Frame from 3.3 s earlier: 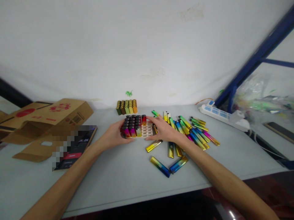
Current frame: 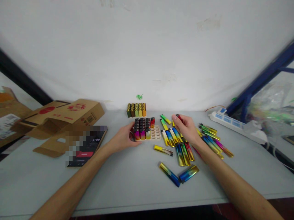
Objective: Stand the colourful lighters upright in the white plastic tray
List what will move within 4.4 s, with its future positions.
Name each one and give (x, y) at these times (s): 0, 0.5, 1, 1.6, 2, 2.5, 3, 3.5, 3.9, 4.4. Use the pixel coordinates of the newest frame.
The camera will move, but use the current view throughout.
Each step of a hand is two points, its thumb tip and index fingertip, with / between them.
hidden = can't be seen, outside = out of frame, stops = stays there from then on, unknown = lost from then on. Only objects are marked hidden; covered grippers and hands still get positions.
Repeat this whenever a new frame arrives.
red and gold lighter: (178, 118) (179, 122) (176, 121) (158, 122) (153, 125) stops
red and gold lighter: (189, 152) (189, 152) (189, 152) (189, 152) (189, 152) (189, 152) (189, 152) (190, 147) (191, 133) (182, 122)
right hand: (171, 116)/(178, 127) (174, 122)/(179, 130) (170, 122)/(169, 124) (156, 124)/(155, 120) (154, 126)/(152, 124) (160, 127)/(163, 125) (192, 141)/(192, 142) (190, 146)/(188, 141) (186, 133)/(186, 136) (172, 117)/(182, 129)

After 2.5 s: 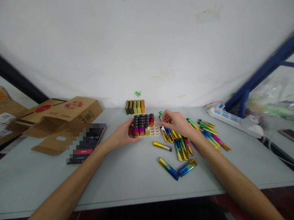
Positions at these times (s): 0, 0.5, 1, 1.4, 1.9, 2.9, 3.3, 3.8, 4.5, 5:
red and gold lighter: (188, 147) (188, 147) (189, 143) (189, 129) (180, 118) (165, 126) (155, 124) (152, 124) stops
right hand: (158, 124)/(162, 122) (190, 137)/(191, 138) (188, 142)/(187, 137) (184, 130)/(185, 132) (171, 114)/(180, 125) (162, 125)/(162, 126) (153, 124)/(153, 124) (152, 126)/(150, 125) (166, 122)/(168, 123) (196, 144)/(197, 145)

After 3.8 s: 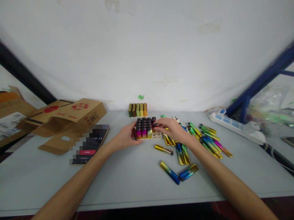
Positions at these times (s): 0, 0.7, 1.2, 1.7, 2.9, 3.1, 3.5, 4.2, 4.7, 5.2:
magenta and gold lighter: (202, 155) (202, 155) (201, 151) (190, 137) (182, 129) (176, 125) (161, 128) (156, 129) (154, 128) (154, 128)
right hand: (154, 129)/(152, 128) (168, 125)/(170, 126) (197, 148)/(199, 149) (186, 137)/(189, 142) (173, 126)/(180, 136) (171, 125)/(171, 128) (159, 128)/(158, 130) (155, 131)/(158, 128) (176, 116)/(176, 117) (207, 115)/(208, 115)

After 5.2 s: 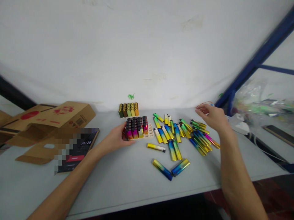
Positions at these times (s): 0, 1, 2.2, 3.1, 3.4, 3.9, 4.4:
magenta and gold lighter: (212, 141) (214, 140) (171, 120) (151, 129) (148, 131) stops
right hand: (196, 110)/(197, 110) (208, 138)/(208, 139) (164, 118)/(171, 127) (149, 129)/(148, 124) (147, 133)/(146, 128) (145, 134)/(146, 127) (183, 117)/(182, 116)

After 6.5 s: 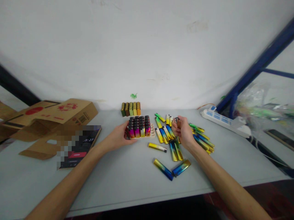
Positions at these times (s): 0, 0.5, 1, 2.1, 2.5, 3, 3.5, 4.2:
silver and gold lighter: (177, 123) (175, 123) (163, 124) (156, 122) (154, 124) stops
right hand: (176, 115)/(177, 127) (173, 116)/(173, 127) (161, 122)/(161, 124) (156, 122)/(155, 119) (154, 126)/(152, 121) (165, 122)/(162, 121) (160, 125)/(159, 122) (162, 119)/(161, 115)

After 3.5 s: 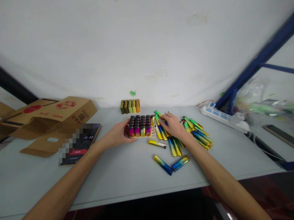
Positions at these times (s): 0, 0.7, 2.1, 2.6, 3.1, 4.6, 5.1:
green and gold lighter: (160, 117) (163, 114) (170, 121) (161, 120) (155, 123) stops
right hand: (159, 122)/(158, 119) (162, 116)/(160, 113) (163, 119)/(169, 128) (159, 121)/(157, 119) (154, 124)/(153, 118) (166, 127)/(169, 125) (165, 128)/(165, 128)

